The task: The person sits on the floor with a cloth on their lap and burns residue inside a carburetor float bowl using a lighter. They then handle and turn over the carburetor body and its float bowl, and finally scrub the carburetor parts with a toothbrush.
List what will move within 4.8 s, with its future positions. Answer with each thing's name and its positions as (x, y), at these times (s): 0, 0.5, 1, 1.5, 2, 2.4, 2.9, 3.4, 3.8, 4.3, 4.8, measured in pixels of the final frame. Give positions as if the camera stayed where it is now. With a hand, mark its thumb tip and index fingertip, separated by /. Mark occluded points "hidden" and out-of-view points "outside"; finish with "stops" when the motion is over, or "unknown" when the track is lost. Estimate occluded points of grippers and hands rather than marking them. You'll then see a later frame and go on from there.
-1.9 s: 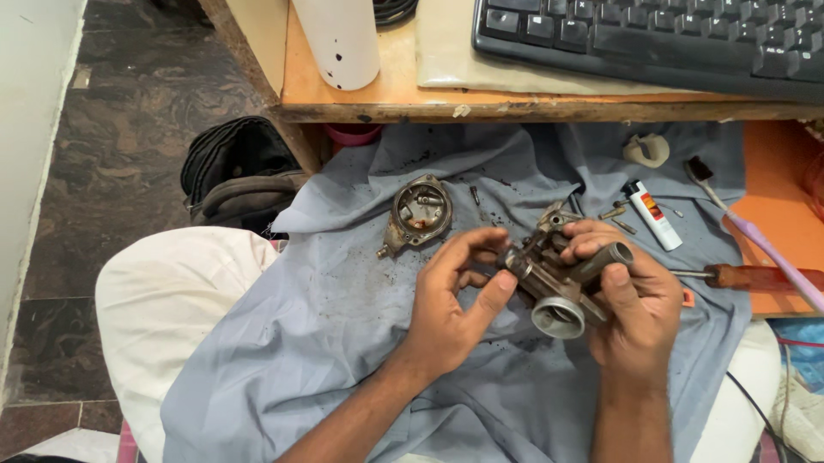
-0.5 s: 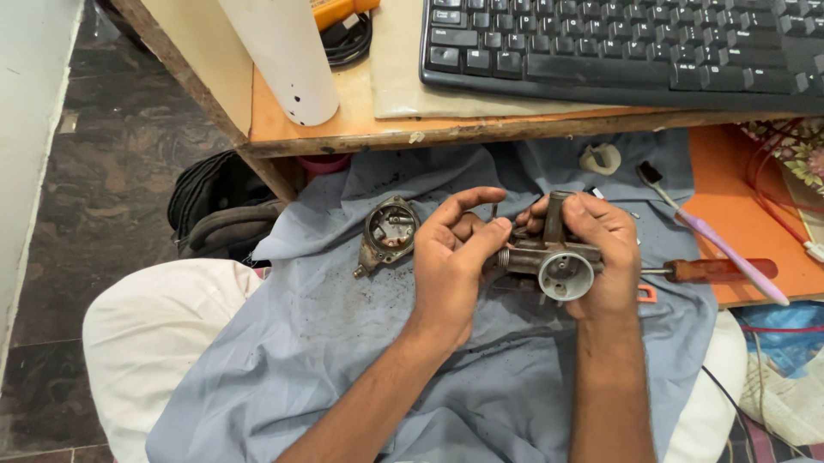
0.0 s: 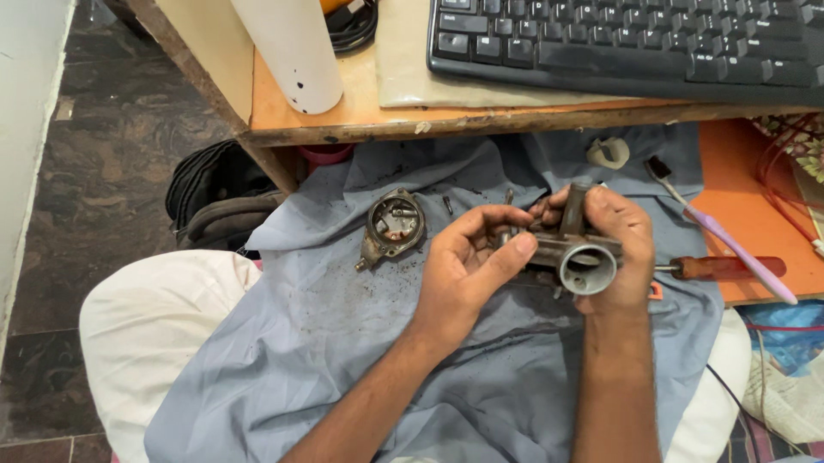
metal carburetor body: (564, 251) (566, 249) (549, 258) (553, 253) (550, 262) (551, 258) (544, 276) (513, 261) (511, 238) (500, 237) (492, 237)
left hand: (520, 243)/(525, 221) (519, 238)/(525, 232) (495, 218)/(495, 216) (500, 231)/(508, 224) (500, 217)/(496, 217) (501, 232)/(511, 252) (504, 236)/(487, 275) (448, 224)/(490, 221) (442, 203)/(492, 211) (447, 205)/(480, 217) (442, 198)/(479, 208)
right hand: (595, 196)/(560, 203) (599, 195)/(562, 198) (583, 201)/(550, 203) (586, 199)/(553, 202) (584, 203)/(552, 206) (587, 202)/(556, 204) (579, 245)/(550, 234) (511, 289)/(535, 247) (496, 269)/(518, 229) (484, 270)/(504, 231) (489, 263)/(511, 225)

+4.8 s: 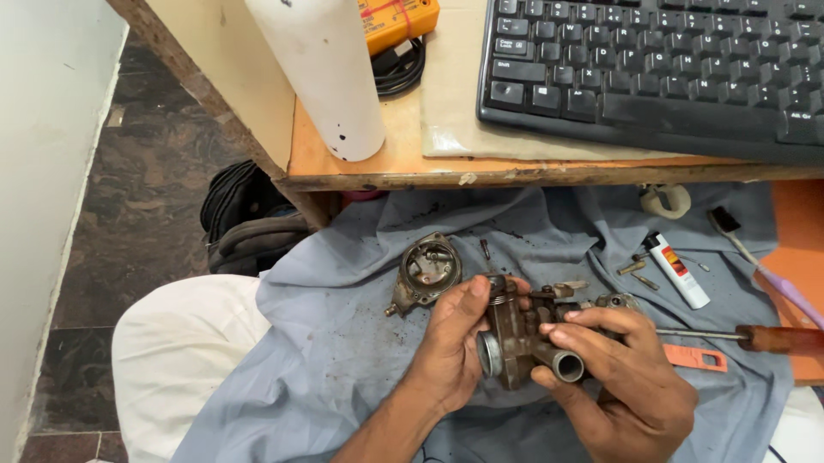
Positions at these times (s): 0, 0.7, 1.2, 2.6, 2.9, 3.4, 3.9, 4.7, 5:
metal carburetor body: (534, 334) (535, 350) (565, 380) (497, 334) (558, 329) (631, 318) (652, 322) (635, 325) (602, 320)
left hand: (476, 280)/(519, 289) (508, 300)/(516, 305) (529, 320)/(543, 328) (335, 348)/(358, 347) (387, 366)/(400, 359) (492, 346)/(499, 339) (537, 342)/(542, 332) (536, 354)/(540, 349) (536, 358)/(538, 346)
right hand: (529, 368)/(560, 328) (528, 396)/(550, 349) (559, 439)/(588, 391) (524, 322)/(501, 291) (590, 319)/(577, 283) (693, 331)/(677, 292) (716, 336)/(691, 299) (706, 333)/(680, 293) (685, 332)/(649, 298)

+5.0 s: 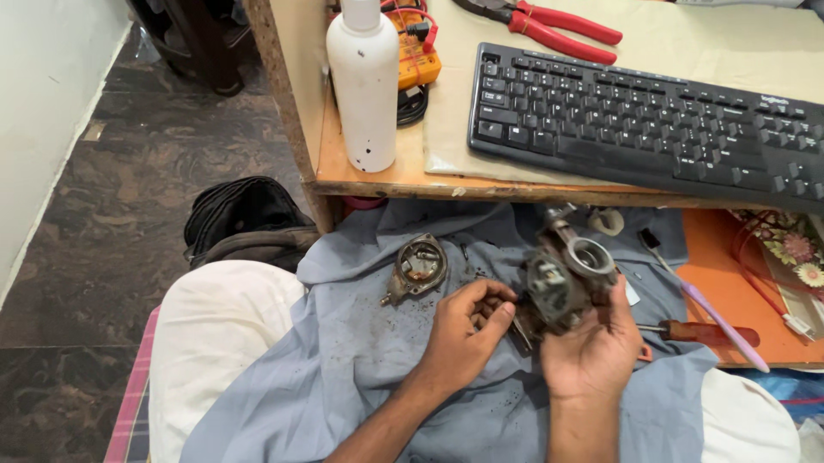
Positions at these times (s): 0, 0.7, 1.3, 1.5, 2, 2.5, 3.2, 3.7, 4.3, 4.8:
metal carburetor body: (561, 280) (532, 273) (551, 290) (542, 289) (555, 314) (547, 326) (549, 330) (512, 360) (511, 356) (503, 355)
left hand: (511, 308)/(512, 300) (521, 317)/(491, 248) (539, 342)/(515, 261) (540, 341)/(505, 255) (534, 374)/(510, 286) (542, 378)/(506, 299) (531, 392)/(506, 308) (468, 361)/(481, 331) (472, 315)/(484, 320) (469, 305)/(473, 290)
right hand: (621, 283)/(595, 260) (598, 286)/(572, 265) (598, 295)/(578, 264) (589, 294)/(570, 265) (621, 329)/(589, 308) (607, 323)/(568, 309) (608, 316)/(567, 308) (568, 332)/(529, 321) (563, 324)/(526, 318) (555, 325)/(518, 317)

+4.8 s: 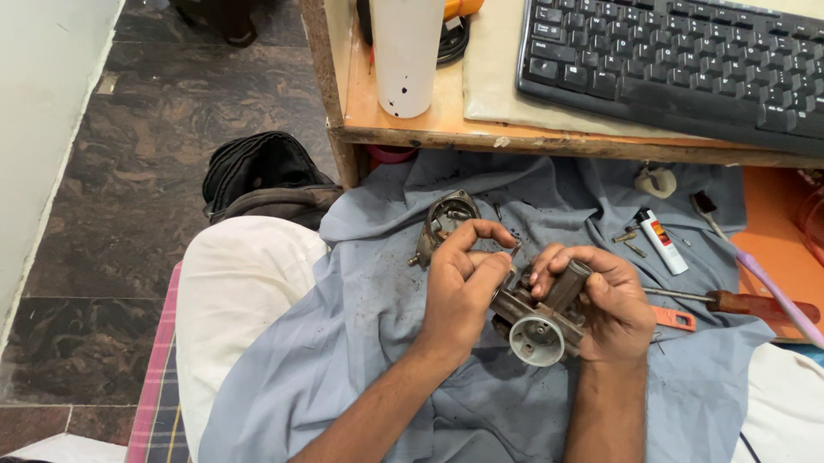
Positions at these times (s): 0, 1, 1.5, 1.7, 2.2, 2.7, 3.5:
metal carburetor body: (538, 315) (586, 282) (597, 293) (595, 297) (593, 317) (619, 306) (619, 308)
left hand: (503, 260)/(508, 244) (535, 238)/(552, 240) (541, 253)/(554, 252) (544, 254)/(553, 256) (585, 291)/(573, 261) (603, 253)/(593, 248) (607, 271)/(596, 283)
right hand: (601, 284)/(556, 275) (654, 322)/(661, 219) (653, 325)/(642, 250) (657, 324)/(642, 252) (623, 302)/(608, 274) (708, 281)/(683, 254) (722, 264)/(702, 250)

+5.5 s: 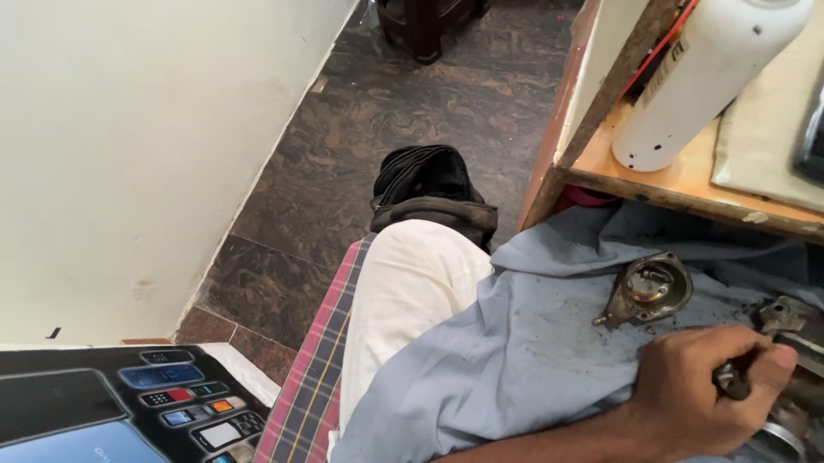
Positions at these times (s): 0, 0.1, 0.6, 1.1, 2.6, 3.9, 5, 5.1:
metal carburetor body: (788, 379) (811, 341) (808, 353) (804, 366) outside outside (816, 415) (822, 420)
blue-grey cloth: (605, 341) (605, 341) (579, 329) (587, 344) outside stops
left hand: (780, 358)/(765, 367) (787, 379)/(771, 381) (741, 388)/(734, 373) (809, 406)/(791, 387) (823, 414)/(811, 419) (785, 386)/(777, 396) (765, 365)/(751, 391) (772, 369)/(758, 391)
right hand: (745, 384)/(745, 345) (616, 373)/(606, 331) (403, 392)/(382, 360) (345, 414)/(334, 401) outside outside outside outside

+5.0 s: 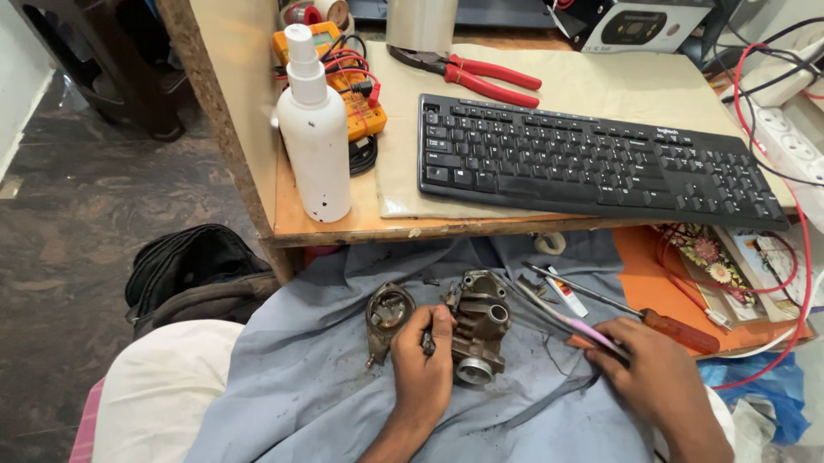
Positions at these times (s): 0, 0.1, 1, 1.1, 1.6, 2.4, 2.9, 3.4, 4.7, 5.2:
metal carburetor body: (479, 327) (481, 328) (482, 327) (481, 326) (482, 306) stops
purple and white toothbrush: (573, 323) (579, 322) (629, 307) (640, 297) (579, 287) (543, 298) (549, 309) (572, 294) (601, 297) (604, 397)
orange-handled knife: (577, 341) (578, 337) (623, 319) (645, 306) (634, 301) (617, 294) stops
left hand: (444, 309)/(451, 330) (446, 309)/(452, 328) (453, 310)/(455, 328) (451, 309)/(453, 330) (475, 315)/(468, 315) (465, 305)/(457, 298) (467, 309)/(444, 284) (494, 333)/(455, 271) (522, 342)/(465, 283) (500, 317)/(450, 279)
right hand: (585, 352)/(595, 337) (592, 348)/(600, 331) (628, 337)/(641, 323) (648, 327)/(657, 314) (600, 320)/(593, 288) (563, 320)/(554, 296) (574, 327)/(564, 308) (595, 323)/(589, 297) (625, 338)/(624, 307) (628, 420)/(616, 388)

